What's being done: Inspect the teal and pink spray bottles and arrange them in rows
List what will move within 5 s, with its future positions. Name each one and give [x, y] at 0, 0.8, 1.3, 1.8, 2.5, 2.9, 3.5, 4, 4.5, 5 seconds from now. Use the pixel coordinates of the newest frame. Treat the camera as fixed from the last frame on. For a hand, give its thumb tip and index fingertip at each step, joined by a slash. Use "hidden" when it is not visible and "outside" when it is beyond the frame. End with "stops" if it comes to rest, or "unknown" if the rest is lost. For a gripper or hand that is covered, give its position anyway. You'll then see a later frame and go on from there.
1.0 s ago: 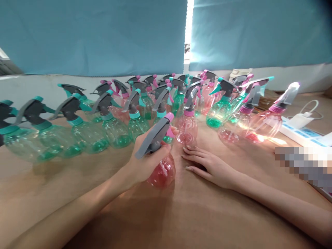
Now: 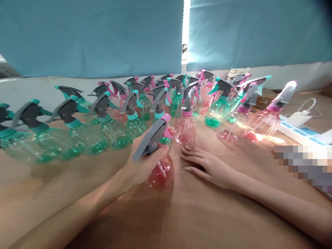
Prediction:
pink spray bottle with grey trigger head: [158, 159] [157, 160] [157, 160] [157, 161] [213, 170] [244, 148] [212, 121] [212, 116] stops
pink spray bottle with grey trigger head: [236, 121] [236, 121] [236, 121] [236, 121] [236, 121] [236, 121] [236, 121] [236, 121] [236, 121] [240, 115]
right hand: [188, 170]/[180, 158] [188, 170]/[180, 159] [188, 170]/[179, 158] [185, 189]/[175, 169] [196, 194]/[199, 165] [233, 159]/[235, 139] [202, 128]/[214, 104] [206, 128]/[218, 101] [245, 117]/[252, 107] [231, 115]/[239, 109]

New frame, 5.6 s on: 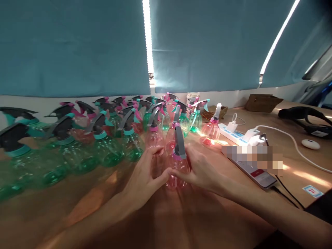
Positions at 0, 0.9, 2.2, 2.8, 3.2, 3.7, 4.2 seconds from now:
pink spray bottle with grey trigger head: [178, 165] [103, 188] [111, 178] [109, 178] [103, 179] [104, 178] [105, 177]
left hand: [169, 167]/[165, 150] [123, 165]/[131, 152] [127, 167]/[134, 158] [126, 170]/[132, 157] [123, 169]/[129, 162] [124, 166]/[131, 153] [125, 166]/[132, 151]
right hand: [171, 171]/[176, 157] [150, 206]/[147, 174] [156, 198]/[150, 172] [157, 197]/[152, 172] unknown

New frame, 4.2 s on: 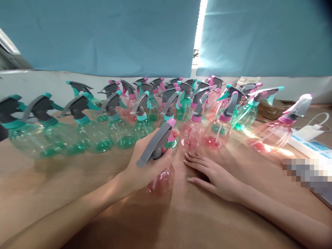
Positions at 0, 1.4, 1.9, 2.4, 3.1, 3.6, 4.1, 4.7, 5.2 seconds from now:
left hand: [169, 152]/[178, 137] [170, 151]/[177, 139] [167, 154]/[173, 149] [166, 153]/[174, 143] [167, 153]/[178, 138] [167, 152]/[177, 139] [167, 152]/[176, 141] [167, 154]/[172, 149] [168, 152]/[170, 148]

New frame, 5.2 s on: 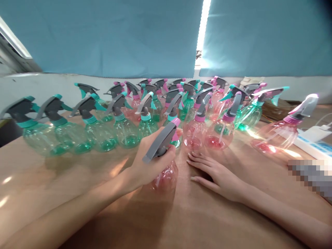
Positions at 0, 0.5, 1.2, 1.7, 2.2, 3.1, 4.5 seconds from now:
pink spray bottle with grey trigger head: [163, 161] [164, 162] [162, 161] [163, 164] [163, 165] stops
left hand: [172, 150]/[174, 147] [175, 151]/[181, 130] [172, 158]/[176, 132] [173, 156]/[178, 139] [172, 156]/[175, 145] [177, 158]/[185, 137] [173, 158]/[179, 150]

